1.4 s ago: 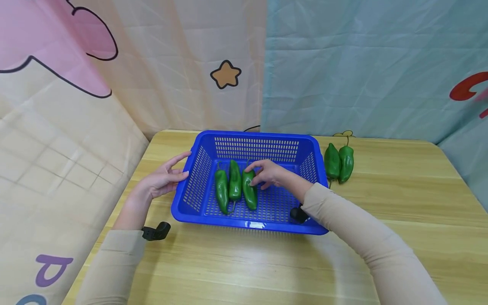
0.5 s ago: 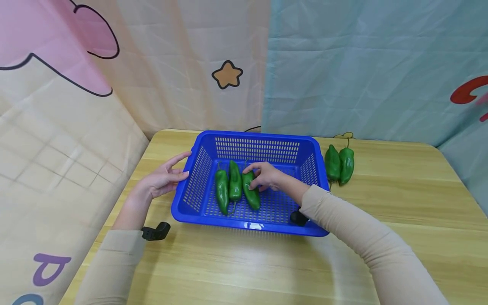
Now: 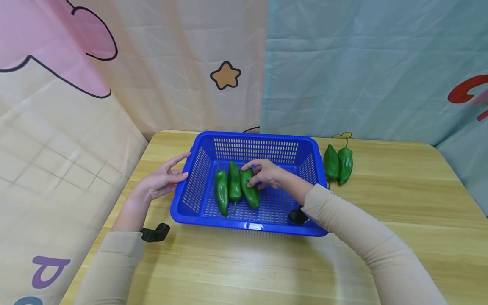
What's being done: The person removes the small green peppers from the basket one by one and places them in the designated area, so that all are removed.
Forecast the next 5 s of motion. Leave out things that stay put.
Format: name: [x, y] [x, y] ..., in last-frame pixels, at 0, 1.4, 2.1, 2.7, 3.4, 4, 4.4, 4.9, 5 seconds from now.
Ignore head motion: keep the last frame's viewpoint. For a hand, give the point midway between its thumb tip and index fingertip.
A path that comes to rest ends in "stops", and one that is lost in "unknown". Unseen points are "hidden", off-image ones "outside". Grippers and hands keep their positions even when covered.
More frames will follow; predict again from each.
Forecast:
green pepper: [249, 188] [265, 171] [291, 164] [314, 154] [335, 163] [355, 164] [361, 168] [363, 177] [364, 178]
right hand: [243, 179] [260, 158] [287, 152] [310, 140] [333, 149] [355, 151] [361, 156] [364, 165] [364, 167]

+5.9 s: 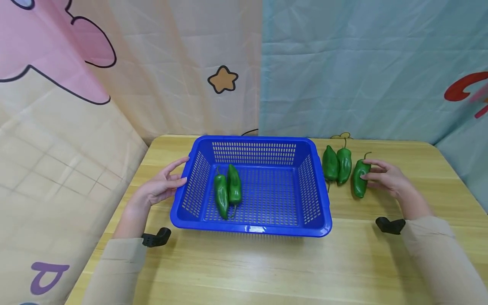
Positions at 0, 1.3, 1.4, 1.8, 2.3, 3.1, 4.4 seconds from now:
green pepper: [360, 179] [359, 169] stops
right hand: [360, 169] [359, 158] [357, 156] [364, 155] [363, 147] [335, 144] [280, 152]

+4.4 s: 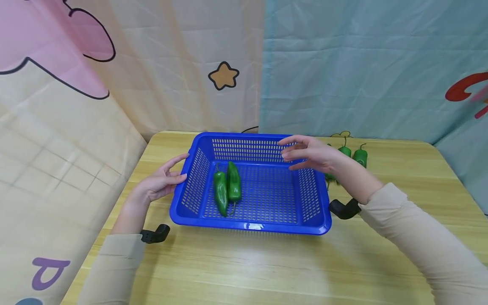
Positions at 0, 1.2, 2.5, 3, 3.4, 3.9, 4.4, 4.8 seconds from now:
right hand: [280, 150] [244, 168] [226, 177] [225, 179] [227, 180] [228, 180] [227, 178] [226, 176]

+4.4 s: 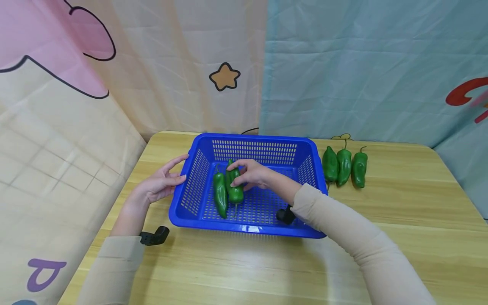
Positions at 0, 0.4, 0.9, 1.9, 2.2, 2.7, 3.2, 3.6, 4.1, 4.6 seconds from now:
green pepper: [234, 183] [233, 181] [235, 179] [256, 173] [266, 168] [281, 161] [294, 158] [306, 161] [320, 162] [331, 163]
right hand: [227, 179] [226, 177] [229, 174] [252, 165] [262, 160] [279, 154] [292, 151] [303, 154] [318, 154] [329, 155]

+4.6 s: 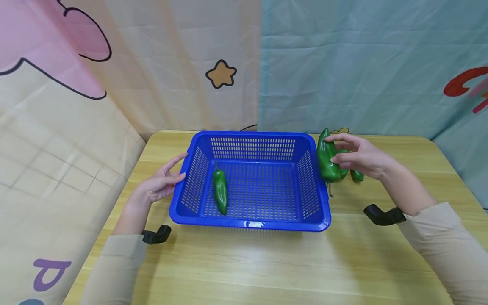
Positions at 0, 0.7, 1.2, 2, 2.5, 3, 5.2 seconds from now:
green pepper: [329, 158] [345, 156] [360, 157] [365, 166] [375, 173] [379, 174] [368, 163]
right hand: [327, 150] [347, 149] [359, 149] [373, 161] [381, 167] [383, 168] [372, 154]

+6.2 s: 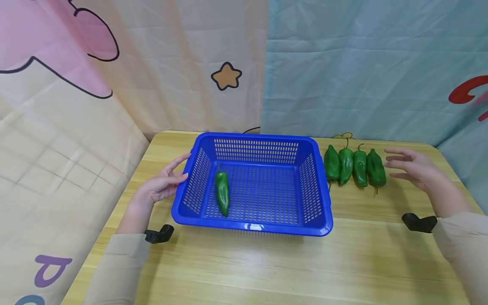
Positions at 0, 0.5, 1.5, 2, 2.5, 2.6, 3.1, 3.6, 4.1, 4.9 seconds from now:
right hand: [384, 157] [372, 156] [333, 151] [305, 153] [280, 157] [276, 157] [255, 165] [238, 174] [225, 179] [218, 183]

